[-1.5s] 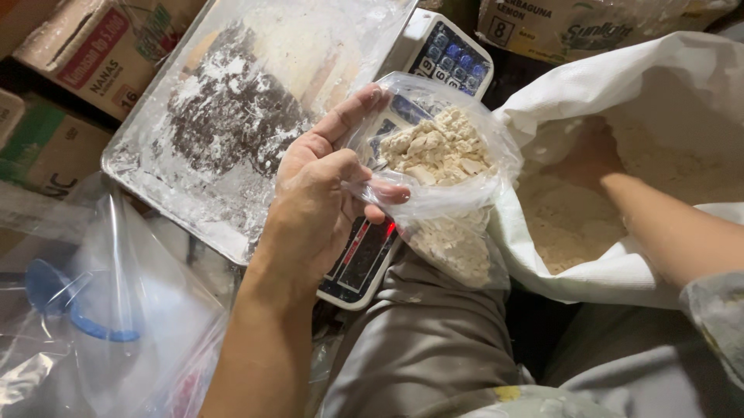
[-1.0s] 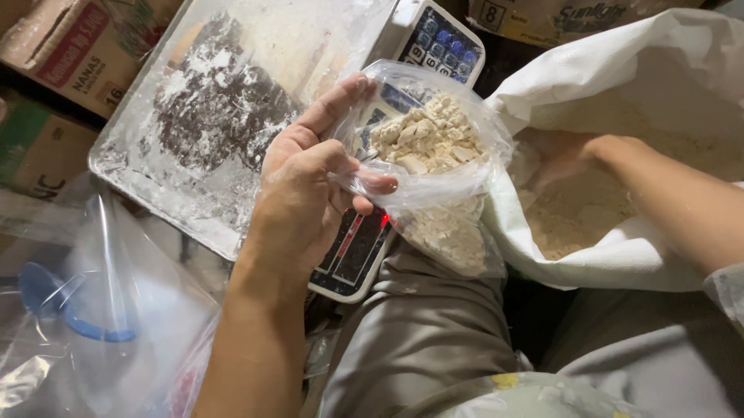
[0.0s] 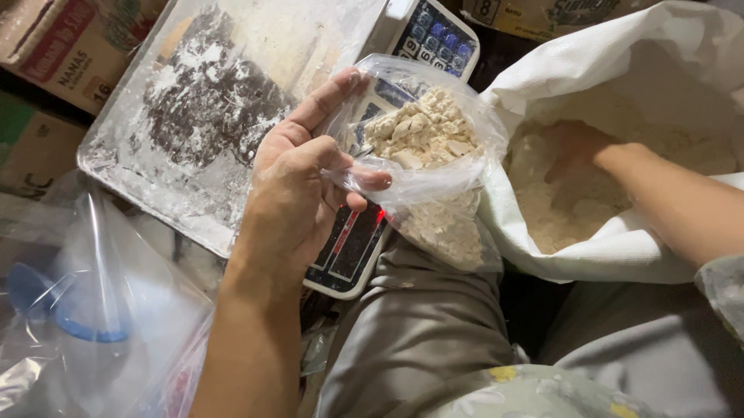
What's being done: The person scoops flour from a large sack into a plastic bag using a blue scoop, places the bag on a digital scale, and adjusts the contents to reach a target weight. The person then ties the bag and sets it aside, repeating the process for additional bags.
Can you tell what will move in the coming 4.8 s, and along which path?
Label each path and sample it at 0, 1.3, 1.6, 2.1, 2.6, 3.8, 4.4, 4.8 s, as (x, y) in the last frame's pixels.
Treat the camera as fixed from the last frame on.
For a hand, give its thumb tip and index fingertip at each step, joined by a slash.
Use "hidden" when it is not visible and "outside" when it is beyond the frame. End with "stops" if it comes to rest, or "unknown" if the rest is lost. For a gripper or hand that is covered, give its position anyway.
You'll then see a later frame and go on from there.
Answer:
clear plastic bag of flour: (428, 167) (430, 196) (430, 197) (434, 191) (433, 203) (406, 227) (402, 238) (402, 241)
translucent plastic scoop: (535, 160) (573, 167) (587, 132) (586, 55) (502, 74) (374, 154) (376, 142) (381, 135)
left hand: (340, 160)/(356, 76) (350, 170)/(368, 84) (362, 141)/(370, 68) (400, 80)/(407, 66) (398, 93)/(417, 50) (308, 162)/(339, 80) (307, 163)/(339, 81) (309, 164)/(340, 72)
right hand: (553, 183)/(539, 144) (630, 150)/(618, 145) (652, 104)/(642, 108) (688, 9)/(674, 13) (484, 50)/outside (382, 191)/(333, 116) (372, 189)/(373, 81) (374, 182)/(387, 42)

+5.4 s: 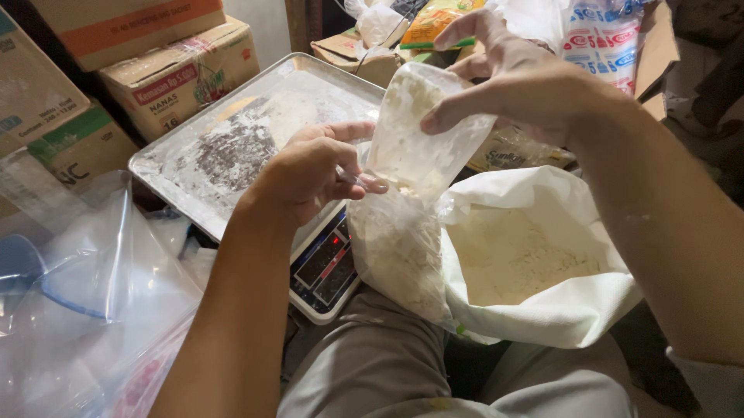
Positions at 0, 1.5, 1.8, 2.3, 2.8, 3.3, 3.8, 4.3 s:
clear plastic bag of flour: (398, 244) (401, 233) (401, 229) (402, 221) (405, 217) (405, 227) (431, 165) (305, 66)
translucent plastic scoop: (428, 128) (471, 137) (556, 148) (520, 249) hidden hidden hidden hidden
left hand: (353, 169)/(375, 132) (338, 175)/(363, 138) (336, 174)/(362, 139) (341, 173)/(359, 139) (346, 189)/(363, 150) (369, 179)/(349, 189) (351, 53)/(352, 93) outside
right hand: (436, 129)/(439, 40) (563, 112)/(496, 105) (633, 134)/(573, 115) (523, 257)/(532, 209) (452, 186)/(444, 203) (445, 180)/(430, 177) (495, 64)/(477, 58) outside

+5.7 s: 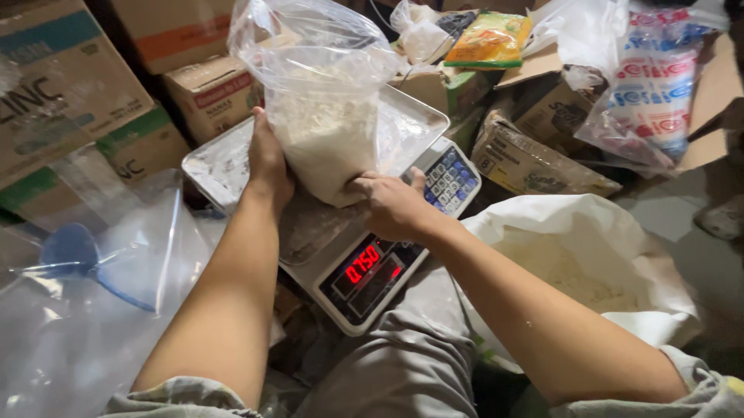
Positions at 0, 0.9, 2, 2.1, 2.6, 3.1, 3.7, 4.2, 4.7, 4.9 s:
left hand: (256, 109)/(295, 102) (449, 194)/(438, 176) (505, 253)/(502, 231) (505, 252)/(500, 231) (502, 249)/(493, 229) (509, 253)/(494, 218) (506, 257)/(493, 220) (508, 262)/(495, 222) (513, 263)/(496, 223) (514, 259)/(498, 219)
right hand: (369, 210)/(346, 193) (521, 237)/(524, 230) (507, 265)/(514, 244) (497, 276)/(492, 253) (522, 267)/(515, 247) (535, 279)/(574, 241) (514, 281)/(528, 271) (512, 281)/(520, 282) (552, 266)/(540, 251) (568, 265)/(553, 256)

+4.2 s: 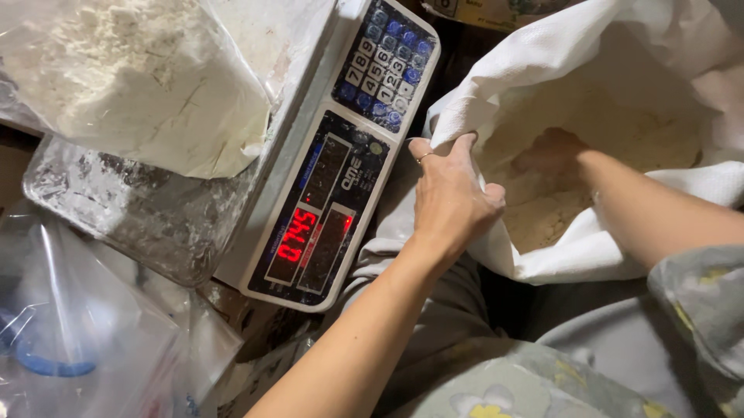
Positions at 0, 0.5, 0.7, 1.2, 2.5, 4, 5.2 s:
clear plastic bag of flour: (145, 84) (145, 84) (145, 84) (145, 84) (121, 86) (100, 99) (99, 73)
translucent plastic scoop: hidden (521, 146) (535, 142) (560, 138) outside outside outside
left hand: (492, 188)/(469, 129) (499, 189)/(469, 132) (498, 186)/(470, 128) (507, 194)/(475, 129) outside outside outside
right hand: (518, 173)/(529, 166) (568, 144)/(551, 124) (590, 138)/(569, 127) (614, 140)/(596, 128) outside outside outside

